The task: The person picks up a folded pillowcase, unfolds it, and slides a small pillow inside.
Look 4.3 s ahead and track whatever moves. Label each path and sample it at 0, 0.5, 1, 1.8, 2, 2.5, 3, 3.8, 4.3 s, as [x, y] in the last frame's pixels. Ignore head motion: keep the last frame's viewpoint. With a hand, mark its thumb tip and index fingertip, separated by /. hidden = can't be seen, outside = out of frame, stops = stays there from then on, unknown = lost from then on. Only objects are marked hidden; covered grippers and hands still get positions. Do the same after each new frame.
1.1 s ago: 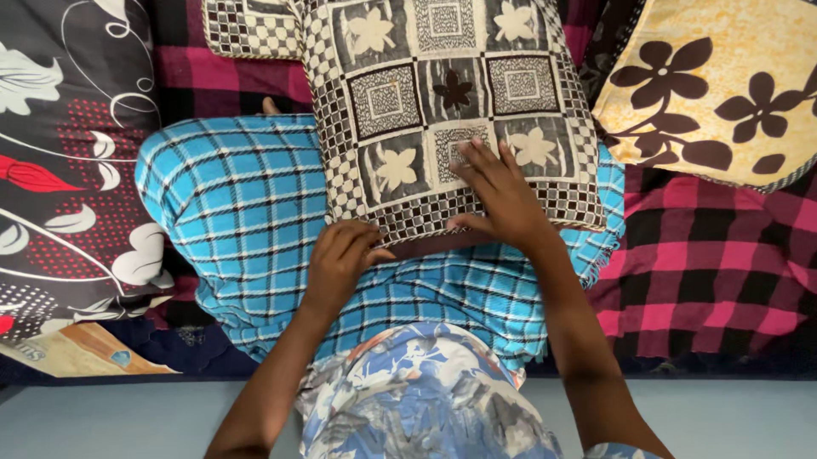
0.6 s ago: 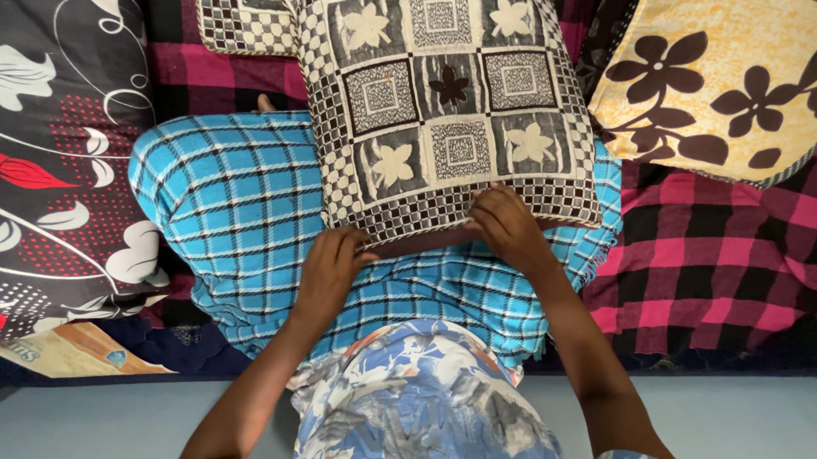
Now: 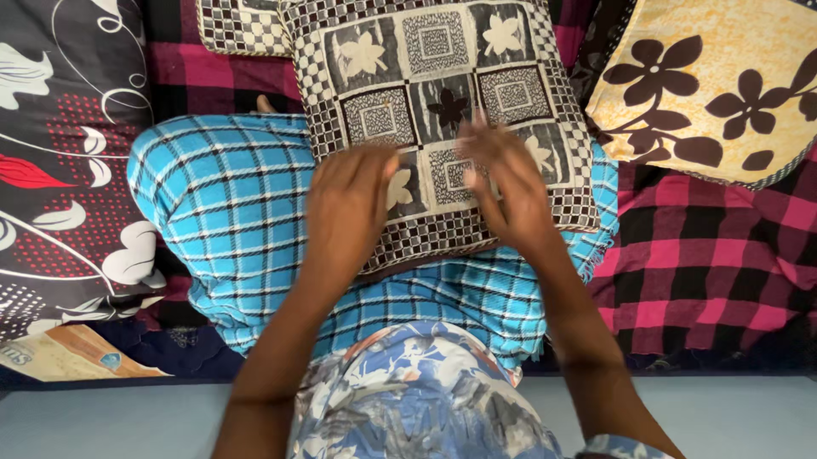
brown and cream patterned cushion: [446, 115] [445, 112] [460, 96] [453, 100] [454, 98] [453, 94] [460, 104] outside outside
left hand: [392, 163]/[395, 150] [338, 72]/[285, 32] [327, 124]/[325, 68] [377, 117]/[320, 80] [370, 109]/[309, 86] [402, 193]/[323, 139] [357, 209]/[315, 189] [194, 27]/outside [199, 14]/[189, 17]
right hand: [464, 174]/[457, 154] [494, 102]/[542, 63] [390, 43]/[403, 17] [399, 93]/[399, 36] [501, 11]/[547, 22] [541, 129]/[584, 99] [565, 152]/[621, 140] [521, 11]/outside [450, 3]/outside

